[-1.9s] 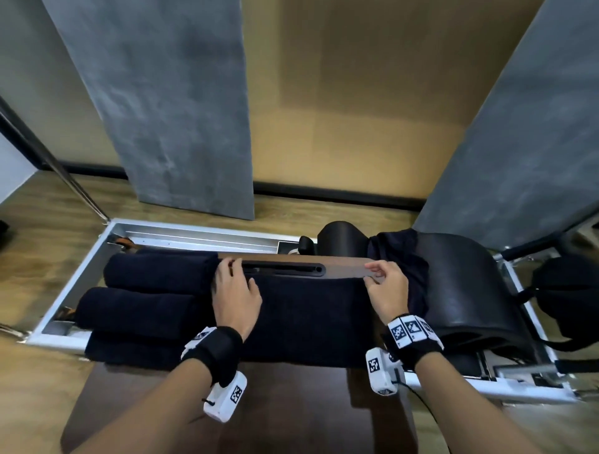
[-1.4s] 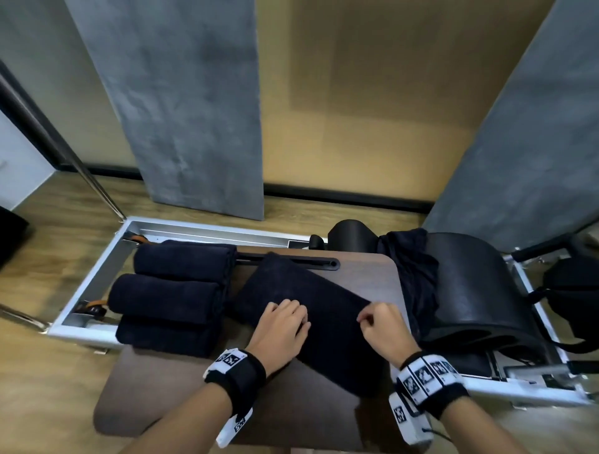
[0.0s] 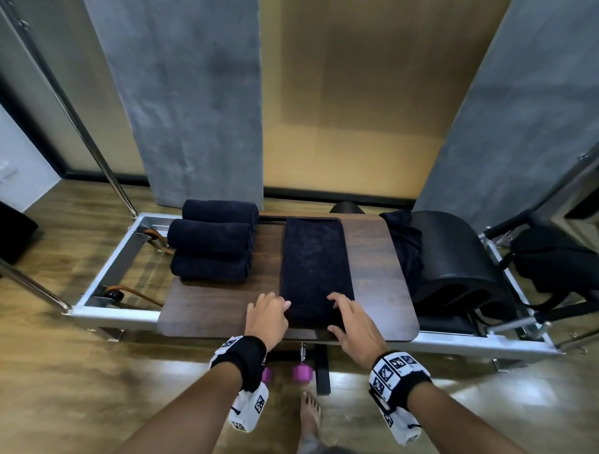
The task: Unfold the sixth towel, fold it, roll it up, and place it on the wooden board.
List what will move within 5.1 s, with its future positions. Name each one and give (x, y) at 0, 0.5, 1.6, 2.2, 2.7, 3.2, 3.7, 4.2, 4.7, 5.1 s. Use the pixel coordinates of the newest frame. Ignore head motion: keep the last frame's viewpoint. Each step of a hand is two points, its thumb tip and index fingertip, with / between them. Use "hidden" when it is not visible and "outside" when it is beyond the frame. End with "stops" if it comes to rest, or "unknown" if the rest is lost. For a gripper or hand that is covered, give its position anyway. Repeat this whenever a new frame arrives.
dark navy towel: (315, 271) (315, 271) (317, 266) (315, 262) (315, 260) (316, 255) (315, 254) (319, 252) (319, 243) (321, 242)
left hand: (278, 306)/(285, 309) (308, 321)/(301, 300) (309, 307)/(300, 296) (305, 283)/(299, 277) (300, 276)/(300, 272) (311, 268)/(304, 252) (302, 256)/(301, 248) (303, 241)/(299, 232) (303, 221)/(283, 236) (306, 216)/(291, 230)
right hand: (329, 328)/(327, 301) (338, 313)/(327, 312) (342, 300)/(329, 285) (334, 295)/(328, 288) (339, 277)/(329, 268) (333, 263)/(324, 255) (326, 266)/(324, 250) (327, 234)/(332, 234) (335, 221)/(342, 234) (339, 219)/(345, 229)

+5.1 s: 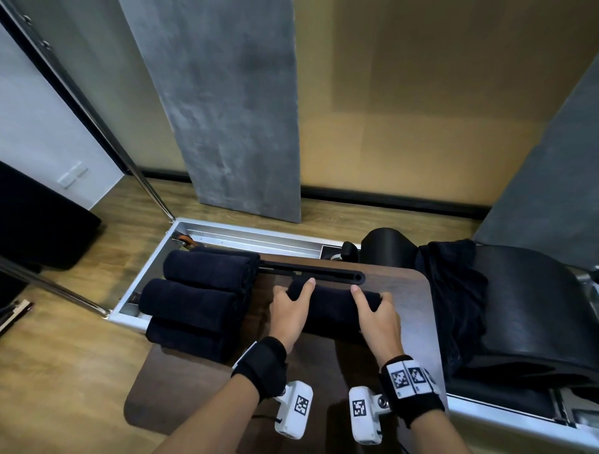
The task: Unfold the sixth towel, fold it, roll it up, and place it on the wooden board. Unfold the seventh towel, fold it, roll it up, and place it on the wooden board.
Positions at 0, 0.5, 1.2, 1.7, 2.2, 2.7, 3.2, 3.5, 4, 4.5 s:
dark navy towel: (332, 310) (279, 260) (225, 269) (209, 258) stops
dark navy towel with white logo: (458, 295) (458, 295) (458, 295) (458, 295) (458, 295) (458, 295) (458, 295) (458, 295) (458, 295) (497, 264)
left hand: (311, 280)/(295, 291) (222, 229)/(214, 232) (140, 257)/(161, 253) (136, 270)/(144, 282) (350, 382)/(343, 398) outside (547, 350)/(541, 355) (502, 289)/(497, 291) (485, 278)/(487, 280) (500, 276)/(494, 275)
right hand: (355, 288)/(366, 297) (280, 249)/(288, 251) (218, 274)/(247, 263) (254, 300)/(266, 292) (396, 412)/(386, 408) outside (571, 386)/(559, 388) (515, 316)/(504, 312) (486, 287)/(483, 279) (526, 261)/(523, 257)

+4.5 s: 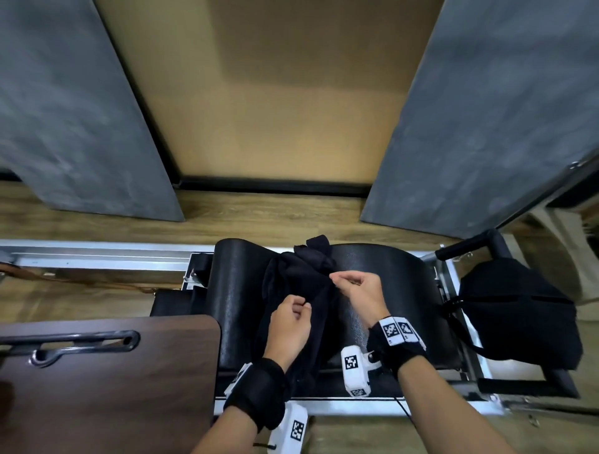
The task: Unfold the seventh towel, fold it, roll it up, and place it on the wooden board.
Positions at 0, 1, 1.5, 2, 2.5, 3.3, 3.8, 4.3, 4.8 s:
dark navy towel with white logo: (309, 286) outside hidden hidden hidden outside outside outside (104, 449)
left hand: (307, 303)/(306, 299) outside unknown
right hand: (335, 281)/(331, 276) outside unknown

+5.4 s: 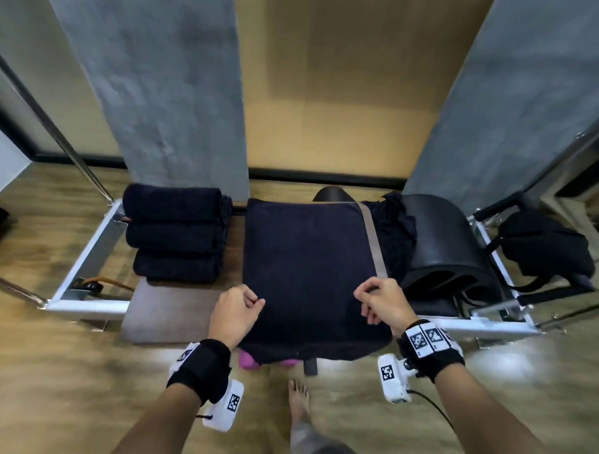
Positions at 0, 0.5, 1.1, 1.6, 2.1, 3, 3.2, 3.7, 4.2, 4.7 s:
dark navy towel with white logo: (307, 279) (309, 290) (311, 285) (310, 277) (307, 269) (311, 253) (314, 242) (311, 241) (315, 236) (317, 215)
left hand: (262, 300)/(256, 304) (252, 322)/(253, 328) (289, 224)/(286, 218) (256, 279)/(254, 282) (271, 333)/(264, 323) (245, 240)/(249, 236) (246, 215)/(251, 211) (253, 201)/(254, 204) (261, 198)/(256, 188) (246, 181)/(238, 180)
right hand: (358, 296)/(361, 298) (372, 328)/(376, 330) (338, 217)/(341, 212) (362, 279)/(369, 279) (356, 321)/(357, 315) (383, 248)/(382, 243) (380, 207)/(375, 204) (353, 206)/(353, 204) (361, 207)/(360, 203) (397, 195)/(401, 192)

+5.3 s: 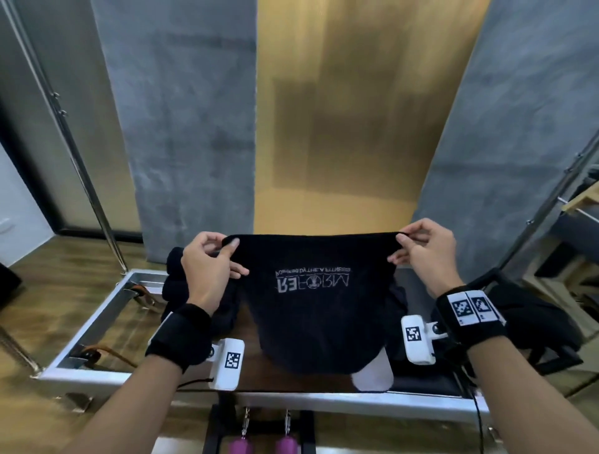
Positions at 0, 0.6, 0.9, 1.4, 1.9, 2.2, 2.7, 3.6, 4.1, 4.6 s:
dark navy towel with white logo: (316, 300) (315, 290) (315, 320) (316, 251) (304, 331) (307, 331) (311, 335) (309, 333) (305, 328) (303, 329)
left hand: (235, 240)/(226, 244) (221, 254)/(220, 255) (224, 247)/(225, 251) (235, 234)/(235, 234) (244, 351)/(238, 371) (274, 318)/(269, 329) (308, 323)/(313, 291) (308, 324)/(310, 290) (290, 352)/(286, 327) (259, 389)/(263, 368)
right hand: (401, 237)/(405, 239) (405, 252)/(403, 255) (404, 247)/(401, 253) (399, 233)/(394, 237) (365, 360)/(365, 376) (363, 322)/(363, 328) (347, 294)/(341, 288) (361, 278)/(359, 285) (349, 342)/(346, 338) (352, 400)/(336, 377)

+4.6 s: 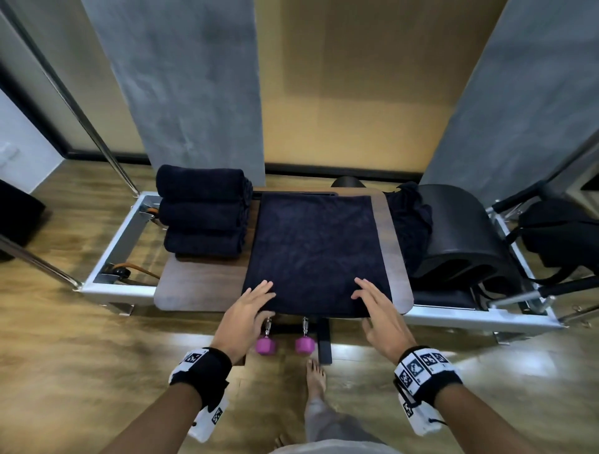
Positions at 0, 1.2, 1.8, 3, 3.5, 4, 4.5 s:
dark navy towel with white logo: (316, 253) (328, 247) (327, 251) (312, 257) (314, 257) (314, 254) (314, 250)
left hand: (271, 311)/(274, 291) (286, 219)/(284, 210) (307, 252)/(307, 243) (284, 307)/(293, 303) (292, 291)/(287, 296) (294, 283)/(288, 290) (308, 278)/(309, 278)
right hand: (368, 321)/(351, 300) (372, 215)/(373, 212) (368, 256)/(363, 256) (344, 308)/(337, 302) (341, 295)/(338, 295) (338, 297)/(334, 294) (342, 279)/(329, 268)

